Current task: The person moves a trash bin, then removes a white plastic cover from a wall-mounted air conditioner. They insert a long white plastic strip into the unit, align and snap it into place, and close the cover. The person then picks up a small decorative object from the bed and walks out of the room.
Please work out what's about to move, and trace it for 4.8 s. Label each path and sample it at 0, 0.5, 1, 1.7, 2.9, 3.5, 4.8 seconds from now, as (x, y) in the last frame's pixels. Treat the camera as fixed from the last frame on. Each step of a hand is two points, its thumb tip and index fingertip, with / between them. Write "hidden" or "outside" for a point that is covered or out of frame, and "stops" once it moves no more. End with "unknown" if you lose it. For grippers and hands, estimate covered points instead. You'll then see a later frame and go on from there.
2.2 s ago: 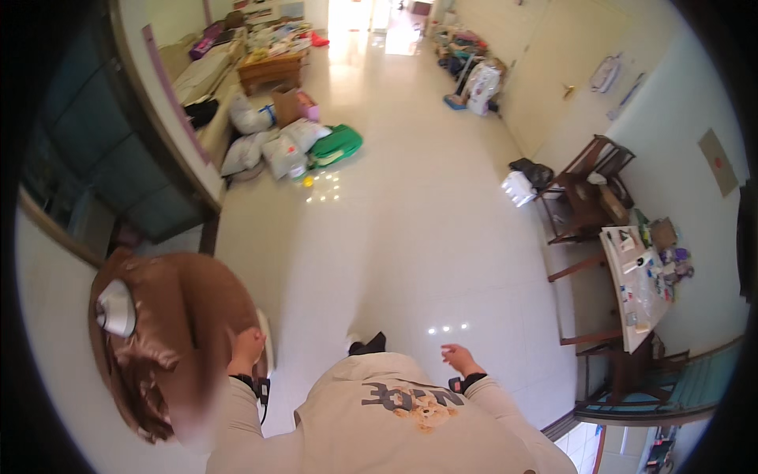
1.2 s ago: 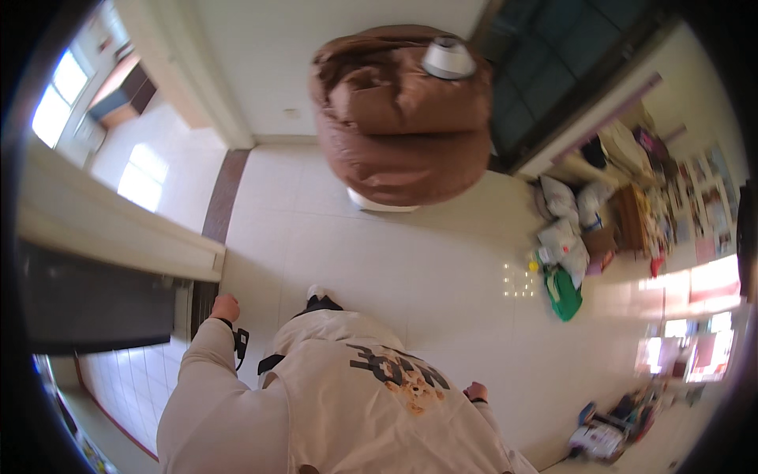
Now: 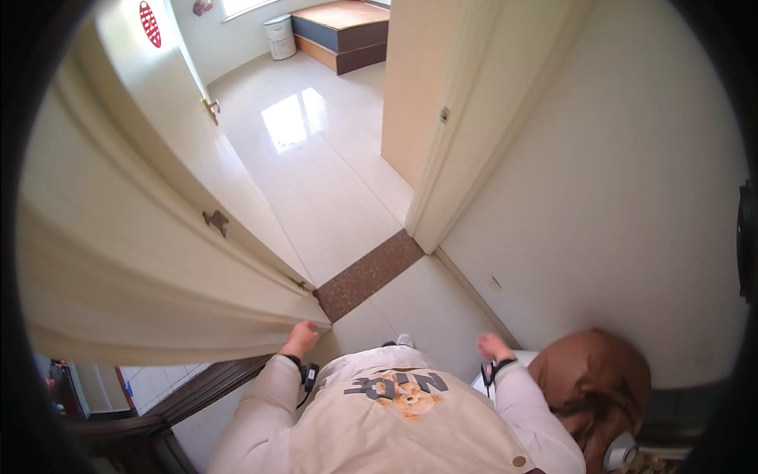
left hand: (315, 335)/(315, 328) (292, 225)/(293, 226) (261, 169)/(264, 170) (232, 117)/(232, 121) (237, 41)/(237, 43) (237, 47)/(236, 50) (274, 27)/(274, 29)
right hand: (477, 344)/(477, 347) (365, 189)/(362, 189) (426, 189)/(429, 191) (327, 71)/(329, 74) (304, 35)/(303, 37) (287, 17)/(289, 21) (273, 26)/(274, 28)

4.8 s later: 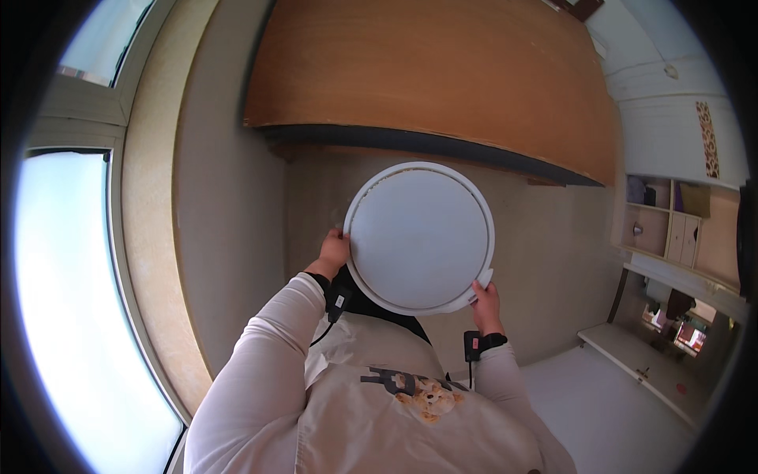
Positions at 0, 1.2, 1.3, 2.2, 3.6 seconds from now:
white lidded trash bin: (419, 237) (556, 352) (566, 353) (640, 325) (662, 300)
left hand: (348, 235)/(345, 234) (567, 312)/(567, 305) (580, 309)/(581, 304) (649, 296)/(648, 291) (666, 286)/(665, 282)
right hand: (476, 283)/(477, 278) (545, 404)/(545, 402) (553, 404)/(552, 402) (638, 357)/(636, 357) (661, 320)/(660, 320)

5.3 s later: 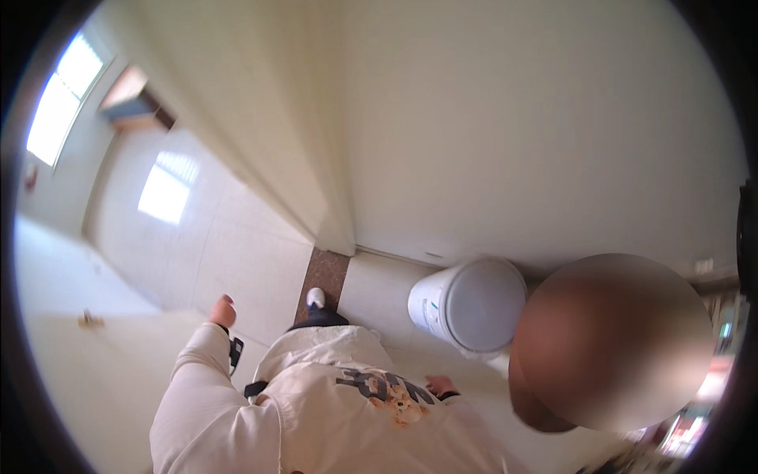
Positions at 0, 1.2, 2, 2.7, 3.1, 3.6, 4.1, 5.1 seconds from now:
left hand: (228, 311)/(231, 306) (168, 319)/(169, 324) (116, 202)/(117, 205) (132, 140)/(132, 143) (145, 89)/(147, 89) (172, 48)/(173, 50) (217, 35)/(217, 39) (217, 34)/(219, 36)
right hand: (429, 376)/(431, 382) (269, 201)/(274, 200) (215, 141)/(217, 145) (197, 49)/(199, 51) (214, 54)/(215, 56) (237, 30)/(238, 35) (251, 19)/(253, 26) (246, 23)/(245, 27)

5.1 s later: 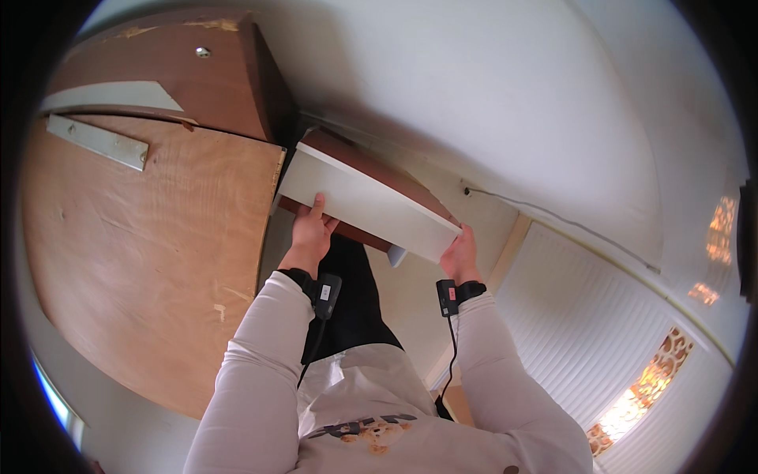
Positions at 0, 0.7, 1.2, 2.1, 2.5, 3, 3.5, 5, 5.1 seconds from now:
white and red-brown nightstand: (367, 201) (352, 205) (351, 213) (350, 222) (359, 235) (361, 235) (351, 226) stops
left hand: (319, 195)/(320, 190) (318, 199)/(317, 197) (394, 271)/(375, 255) (380, 278)/(367, 260) (381, 276)/(371, 265) (379, 277)/(372, 269) (375, 278)/(369, 271) (394, 277)/(372, 259) (395, 276)/(371, 259)
right hand: (461, 223)/(445, 215) (443, 233)/(431, 222) (433, 260)/(421, 252) (417, 275)/(415, 273) (417, 274)/(416, 272) (415, 274)/(414, 274) (412, 274)/(410, 277) (420, 265)/(420, 259) (421, 265)/(420, 259)

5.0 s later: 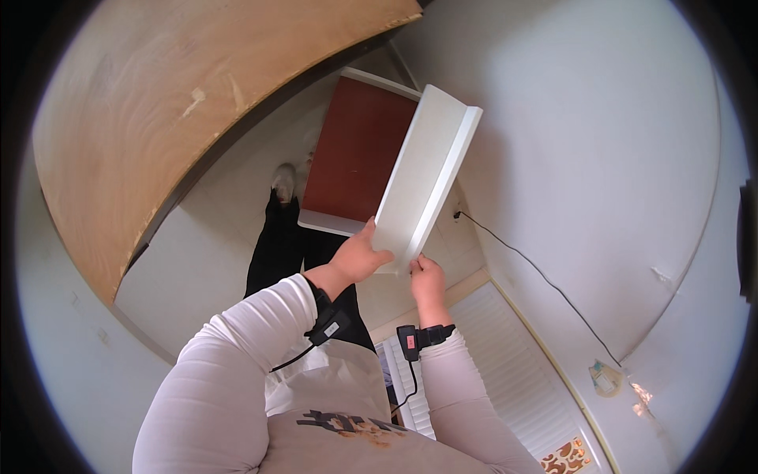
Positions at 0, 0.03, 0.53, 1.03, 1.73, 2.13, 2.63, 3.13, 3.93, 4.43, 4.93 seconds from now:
white and red-brown nightstand: (391, 166) (391, 166) (381, 168) (382, 169) (373, 168) stops
left hand: (388, 256)/(373, 218) (389, 257)/(372, 217) (393, 253)/(375, 221) (295, 238)/(297, 230) (174, 357)/(175, 348) (116, 306)/(119, 305) (171, 372)/(173, 368) (219, 394)/(219, 388) (60, 208)/(70, 197) unknown
right hand: (413, 263)/(415, 255) (413, 262)/(415, 255) (422, 264)/(419, 262) (421, 263)/(418, 264) (418, 275)/(415, 277) (278, 168)/(292, 155) outside outside (140, 113)/(143, 119) (170, 326)/(168, 315) (283, 376)/(282, 371)

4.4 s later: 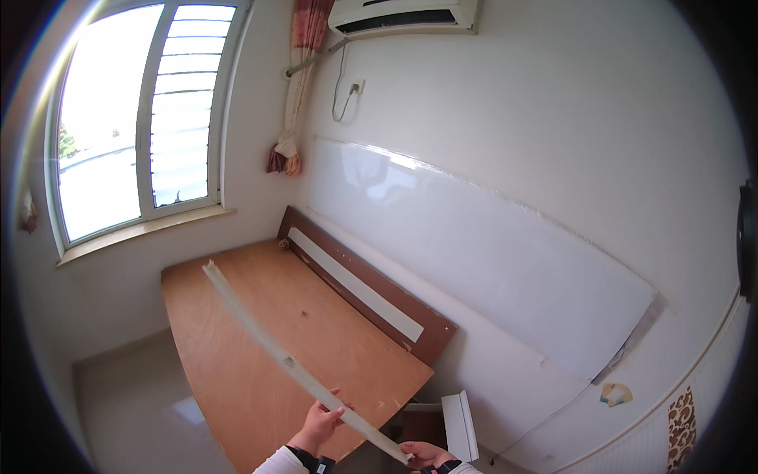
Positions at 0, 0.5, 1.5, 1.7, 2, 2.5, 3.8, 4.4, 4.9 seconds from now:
long white plastic strip: (294, 367) (286, 322) outside outside outside (144, 467) (133, 448) (132, 431) (143, 431)
left hand: (342, 410)/(337, 391) (245, 448)/(226, 431) unknown
right hand: (402, 446)/(396, 449) outside outside outside outside outside outside outside outside

